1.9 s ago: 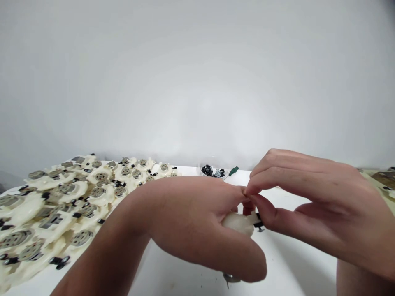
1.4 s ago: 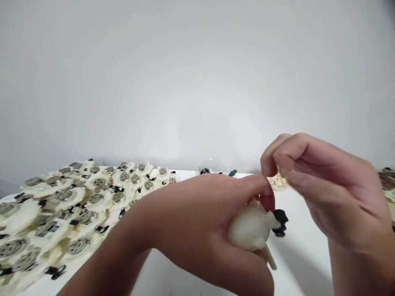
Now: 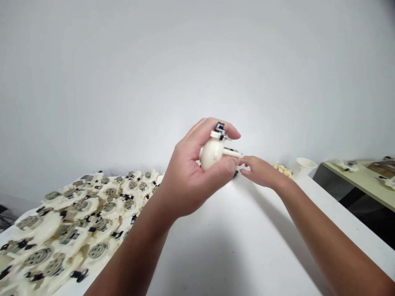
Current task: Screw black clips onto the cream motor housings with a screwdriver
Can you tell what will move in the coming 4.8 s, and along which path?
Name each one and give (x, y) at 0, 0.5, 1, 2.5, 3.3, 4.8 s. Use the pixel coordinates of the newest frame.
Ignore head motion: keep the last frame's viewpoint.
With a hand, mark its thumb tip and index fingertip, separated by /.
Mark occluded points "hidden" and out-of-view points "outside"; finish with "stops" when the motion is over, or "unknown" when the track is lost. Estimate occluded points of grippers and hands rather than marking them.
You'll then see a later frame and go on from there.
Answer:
cream motor housing with black clip: (214, 153) (215, 173) (213, 207) (211, 209) (219, 218) (217, 215)
green-handled screwdriver: (235, 174) (236, 192) (243, 199) (243, 201) (241, 205) (243, 208)
left hand: (232, 159)/(239, 142) (229, 181)/(228, 175) (219, 204)/(220, 201) (208, 196)/(218, 198) (218, 206)/(226, 205) (216, 202)/(215, 205)
right hand: (242, 170)/(234, 167) (241, 191)/(236, 191) (244, 201)/(243, 202) (242, 209)/(239, 205) (242, 214)/(238, 208) (241, 215)/(238, 208)

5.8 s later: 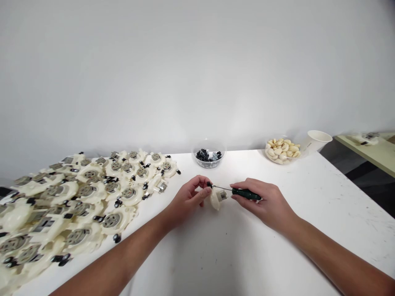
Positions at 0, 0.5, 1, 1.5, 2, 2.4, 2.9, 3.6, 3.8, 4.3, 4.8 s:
cream motor housing with black clip: (217, 198) (216, 205) (220, 209) (218, 199) (210, 187) (205, 187) (208, 190) (216, 201) (212, 201) (209, 195) (208, 197)
green-handled screwdriver: (238, 192) (239, 197) (244, 198) (246, 187) (241, 189) (240, 188) (241, 189) (241, 196) stops
left hand: (212, 188)/(211, 187) (214, 191)/(215, 194) (218, 194)/(218, 198) (213, 189)/(214, 192) (210, 189)/(212, 187) (209, 188)/(212, 185) (211, 187)/(211, 185) (213, 194)/(216, 190) (212, 189)/(217, 186) (221, 203)/(216, 183) (211, 194)/(221, 186)
right hand: (236, 197)/(230, 189) (241, 200)/(234, 193) (242, 204)/(236, 199) (240, 190)/(238, 190) (238, 193)/(233, 191) (239, 190)/(234, 191) (239, 194)/(236, 189) (242, 202)/(236, 196) (241, 202)/(235, 195) (234, 199)/(233, 193) (236, 198)/(235, 191)

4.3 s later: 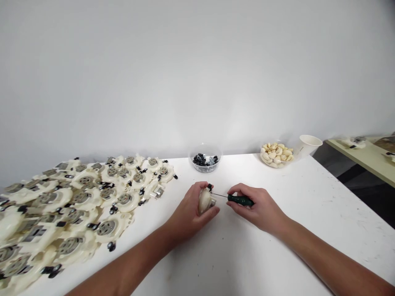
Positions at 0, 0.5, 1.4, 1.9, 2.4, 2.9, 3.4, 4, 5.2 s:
left hand: (218, 208)/(213, 187) (207, 199)/(217, 191) (209, 195)/(216, 197) (214, 200)/(217, 199) (212, 197)/(218, 197) (212, 195)/(219, 197) (219, 206)/(216, 200) (225, 216)/(218, 204) (223, 214)/(216, 207)
right hand: (230, 203)/(229, 197) (232, 202)/(231, 195) (233, 204)/(228, 200) (235, 201)/(230, 198) (235, 200)/(230, 197) (233, 201)/(227, 198) (233, 202)/(229, 202) (234, 207)/(236, 201) (229, 206)/(237, 210)

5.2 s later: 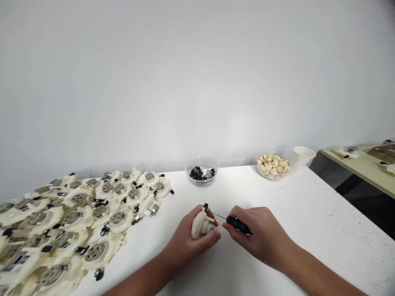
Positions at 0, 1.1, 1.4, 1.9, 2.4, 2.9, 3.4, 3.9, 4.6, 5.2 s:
left hand: (221, 233)/(214, 226) (218, 228)/(215, 226) (216, 223)/(214, 223) (215, 220)/(215, 225) (216, 228)/(215, 228) (217, 226)/(216, 225) (213, 218)/(214, 220) (213, 219)/(215, 221) (216, 223)/(214, 222) (218, 231)/(215, 228)
right hand: (227, 224)/(236, 228) (225, 216)/(237, 228) (224, 221)/(233, 225) (232, 220)/(227, 222) (226, 228)/(234, 234) (224, 220)/(229, 224) (228, 219)/(230, 220) (226, 221)/(226, 218) (229, 223)/(227, 221) (227, 226)/(232, 230)

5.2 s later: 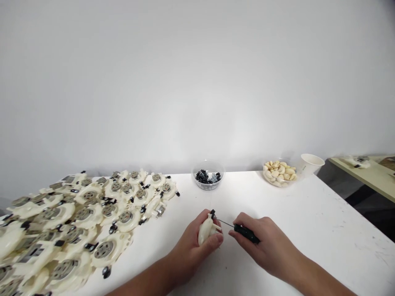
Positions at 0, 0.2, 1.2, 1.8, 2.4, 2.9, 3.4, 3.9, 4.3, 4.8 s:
cream motor housing with black clip: (207, 230) (207, 231) (209, 234) (209, 230) (210, 236) (209, 231) (215, 241) (205, 224) stops
green-handled screwdriver: (239, 229) (238, 229) (240, 232) (239, 228) (240, 233) (239, 229) (241, 224) (241, 220) (238, 223) (238, 222)
left hand: (224, 236)/(221, 232) (225, 237)/(221, 233) (227, 240)/(222, 235) (227, 237)/(220, 231) (228, 245)/(221, 237) (228, 237)/(222, 232) (236, 254)/(230, 243) (219, 222)/(219, 223) stops
right hand: (233, 231)/(237, 236) (231, 230)/(241, 238) (234, 232)/(245, 244) (229, 224)/(241, 232) (232, 230)/(244, 244) (228, 226)/(240, 234) (237, 224)/(239, 232) (237, 223)/(231, 219) (236, 225)/(227, 221) (238, 224)/(227, 220)

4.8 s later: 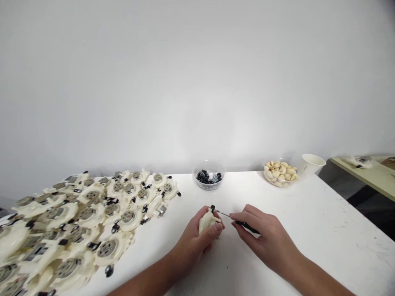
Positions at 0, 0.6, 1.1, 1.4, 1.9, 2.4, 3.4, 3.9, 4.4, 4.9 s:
cream motor housing with black clip: (208, 224) (210, 226) (210, 228) (210, 228) (210, 227) (210, 227) (210, 227) (213, 233) stops
green-handled screwdriver: (239, 222) (239, 223) (239, 223) (238, 224) (238, 224) (239, 225) (239, 225) (240, 231) (241, 228) (239, 226)
left hand: (222, 223)/(220, 223) (226, 229)/(221, 224) (226, 231)/(220, 223) (226, 230)/(221, 226) (223, 225)/(222, 225) (223, 224)/(222, 226) (224, 223)/(222, 226) (229, 237)/(226, 236) (229, 239)/(222, 234) (229, 240)/(223, 233)
right hand: (239, 223)/(229, 219) (239, 223)/(229, 221) (241, 224)/(232, 222) (239, 224)/(230, 222) (241, 225)/(231, 222) (240, 225)/(230, 222) (241, 225)/(230, 225) (237, 229)/(233, 230) (230, 224)/(232, 235) (230, 222)/(237, 235)

